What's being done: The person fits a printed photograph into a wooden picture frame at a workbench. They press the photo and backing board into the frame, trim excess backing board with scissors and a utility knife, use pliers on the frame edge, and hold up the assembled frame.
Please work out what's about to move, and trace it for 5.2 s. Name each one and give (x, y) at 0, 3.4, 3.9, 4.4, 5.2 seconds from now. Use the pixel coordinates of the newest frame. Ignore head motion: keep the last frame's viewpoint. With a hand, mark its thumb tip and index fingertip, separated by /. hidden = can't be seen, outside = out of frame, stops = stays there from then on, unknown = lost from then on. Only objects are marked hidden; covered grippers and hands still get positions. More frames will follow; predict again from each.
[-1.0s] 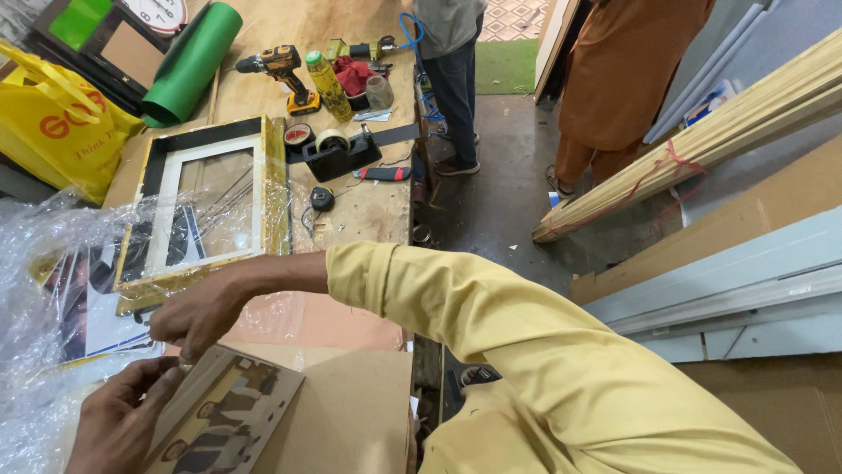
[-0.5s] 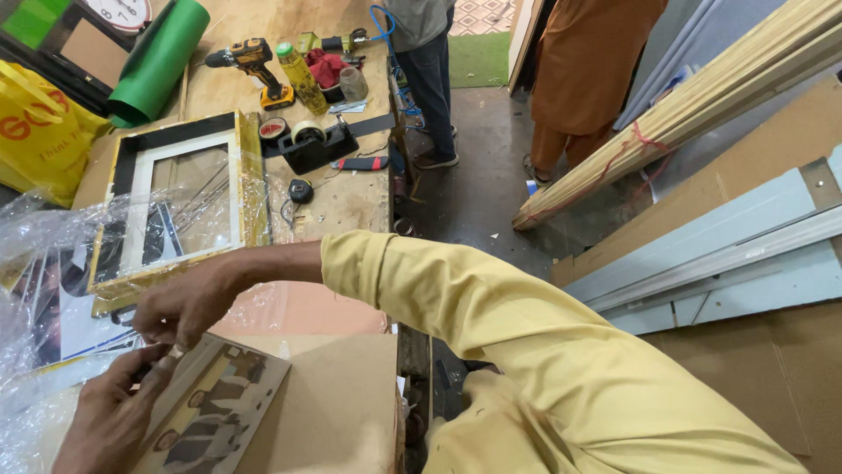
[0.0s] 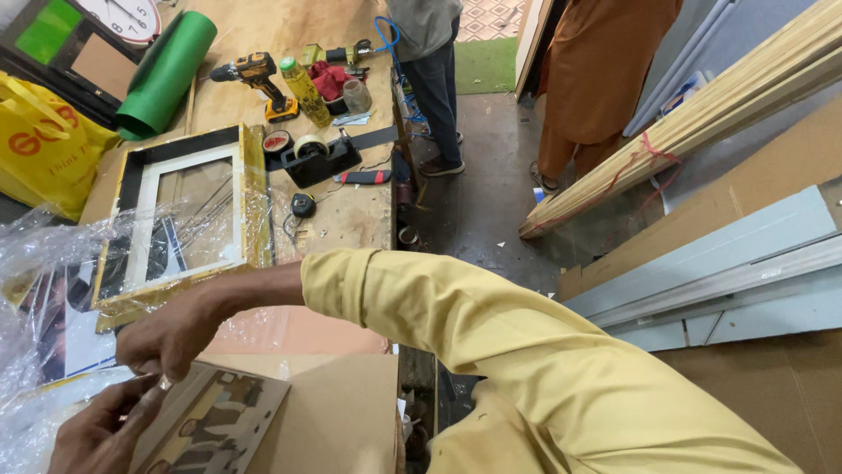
wood-framed photo of two men: (210, 424) (370, 284) (349, 290) (206, 401) (192, 445)
right hand: (179, 376)/(159, 363) (340, 210)/(340, 207) (316, 245)/(305, 228) (262, 353)/(244, 334) (203, 363)/(194, 345)

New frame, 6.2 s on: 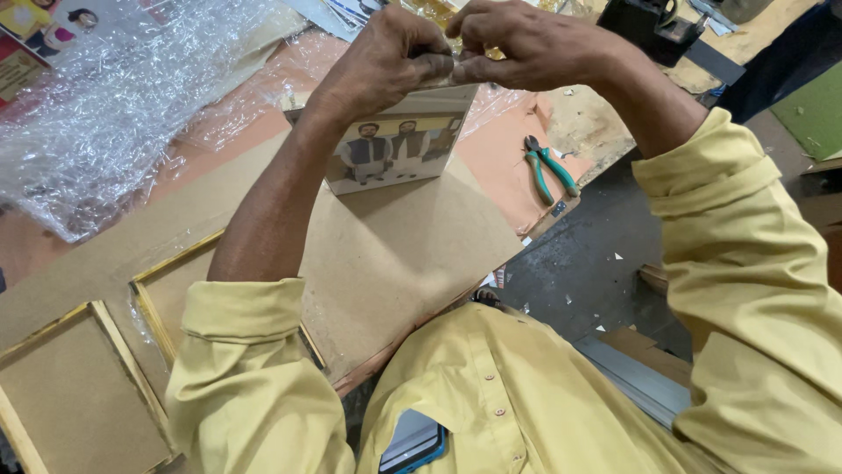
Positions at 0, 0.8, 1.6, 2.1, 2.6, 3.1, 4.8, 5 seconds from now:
wood-framed photo of two men: (397, 142) (401, 145) (397, 151) (400, 148) (396, 152) (398, 154) (402, 136) (375, 129)
left hand: (450, 66)/(443, 66) (453, 57)/(433, 64) (427, 59)/(407, 69) (421, 78)/(417, 78) (422, 73)/(408, 94) (405, 63)/(414, 87) unknown
right hand: (460, 74)/(471, 56) (472, 57)/(478, 58) (432, 81)/(446, 87) (441, 78)/(452, 80) (444, 66)/(461, 85) (426, 85)/(431, 59) (471, 84)/(471, 85) (451, 139)/(458, 82)

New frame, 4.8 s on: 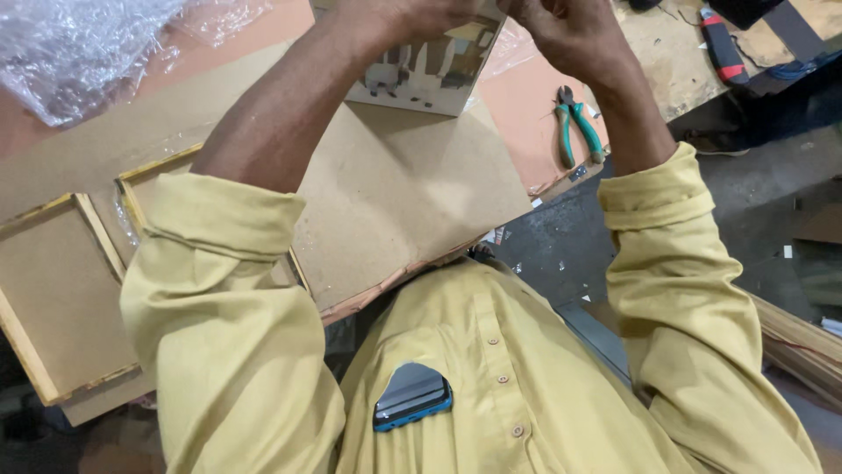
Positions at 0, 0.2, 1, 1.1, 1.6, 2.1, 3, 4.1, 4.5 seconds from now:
wood-framed photo of two men: (418, 63) (388, 49) (391, 143) (396, 142) (395, 118) (372, 115) (388, 180) (386, 187) (439, 184)
right hand: (508, 11)/(508, 12) (473, 76)/(493, 5) (469, 118)/(460, 94) (502, 67)/(511, 29) (497, 135)/(496, 107) (460, 124)/(465, 81) (527, 207)/(533, 193) (472, 201)/(452, 190) (480, 194)/(464, 187)

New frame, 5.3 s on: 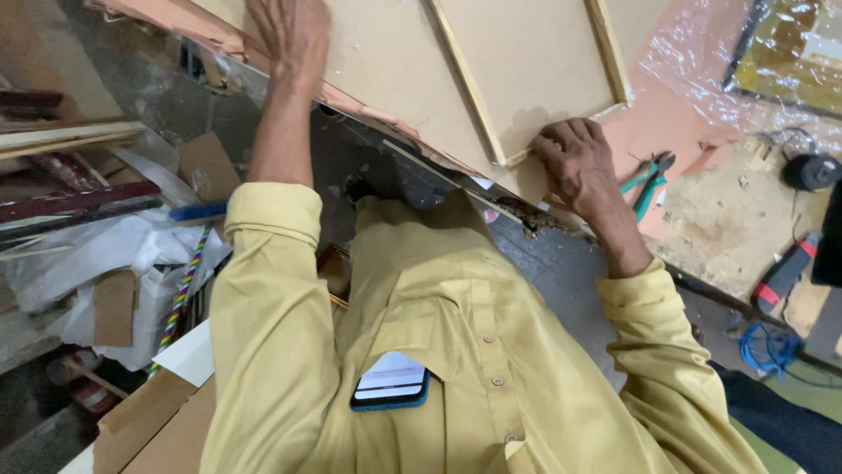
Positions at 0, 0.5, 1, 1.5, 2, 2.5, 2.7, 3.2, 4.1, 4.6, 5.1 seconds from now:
wood-framed photo of two men: (526, 59) (544, 89) (539, 97) (544, 100) (534, 89) (534, 82) (532, 84) (537, 71) (516, 23) (534, 25) (550, 12)
left hand: (324, 16)/outside (495, 168)/(481, 137) (483, 146)/(483, 140) (490, 147)/(488, 139) (485, 140)/(483, 139) (482, 137)/(473, 119) (484, 130)/(476, 113) (486, 122)/(488, 108) (512, 109)/(544, 77) (510, 109)/(556, 71) (516, 101)/(563, 65)
right hand: (543, 159)/(532, 142) (521, 155)/(514, 130) (510, 143)/(507, 136) (499, 146)/(506, 141) (492, 137)/(501, 132) (499, 133)/(502, 122) (494, 134)/(501, 128) (522, 133)/(539, 112) (454, 153)/(512, 136) (507, 155)/(556, 139) (440, 165)/(492, 139)

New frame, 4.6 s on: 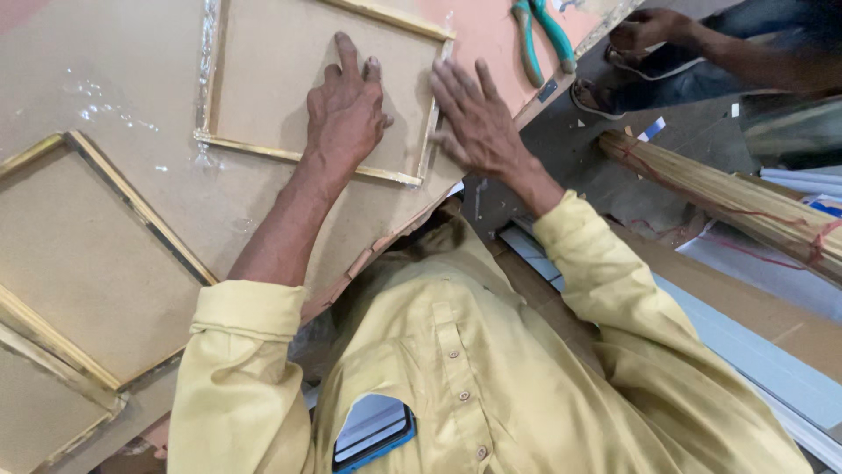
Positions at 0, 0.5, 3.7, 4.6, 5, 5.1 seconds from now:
wood-framed photo of two men: (322, 82) (322, 70) outside (339, 200) (383, 216) (384, 205)
large metal scissors: hidden hidden outside (500, 151) (491, 146) (496, 140)
right hand: (432, 146)/(434, 84) (418, 219)/(412, 156) outside (557, 176)/(517, 172) (526, 200)/(513, 180) (532, 195)/(518, 172)

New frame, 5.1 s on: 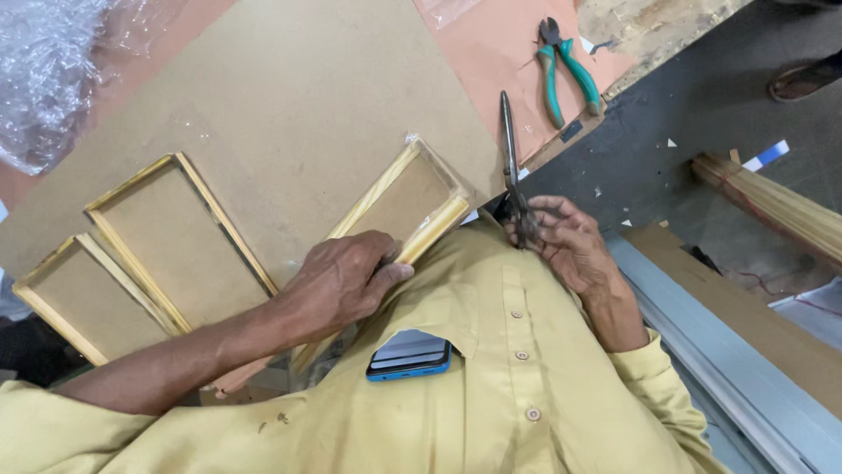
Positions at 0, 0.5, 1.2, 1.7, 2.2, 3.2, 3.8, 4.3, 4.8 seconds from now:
wood-framed photo of two men: (379, 237) (387, 225) (376, 229) (372, 230) (369, 220) (353, 258) (363, 235) (360, 162) (364, 219)
large metal scissors: (513, 178) (562, 212) (509, 211) (500, 201) (604, 181) (556, 158) (575, 80) (642, 12) (589, 132)
left hand: (410, 268)/(382, 270) (405, 256)/(370, 254) (440, 164)/(432, 159) (432, 152)/(436, 159) (412, 90)/(438, 84) (433, 179)/(433, 179) (429, 140)/(419, 116) (349, 241)/(347, 216) (308, 305)/(340, 271)
right hand: (543, 233)/(533, 209) (528, 261)/(542, 234) (495, 288)/(548, 207) (499, 264)/(534, 205) (618, 270)/(661, 180) (618, 223)/(625, 120) (626, 139)/(625, 63) (641, 111)/(679, 38) (579, 213)/(605, 138)

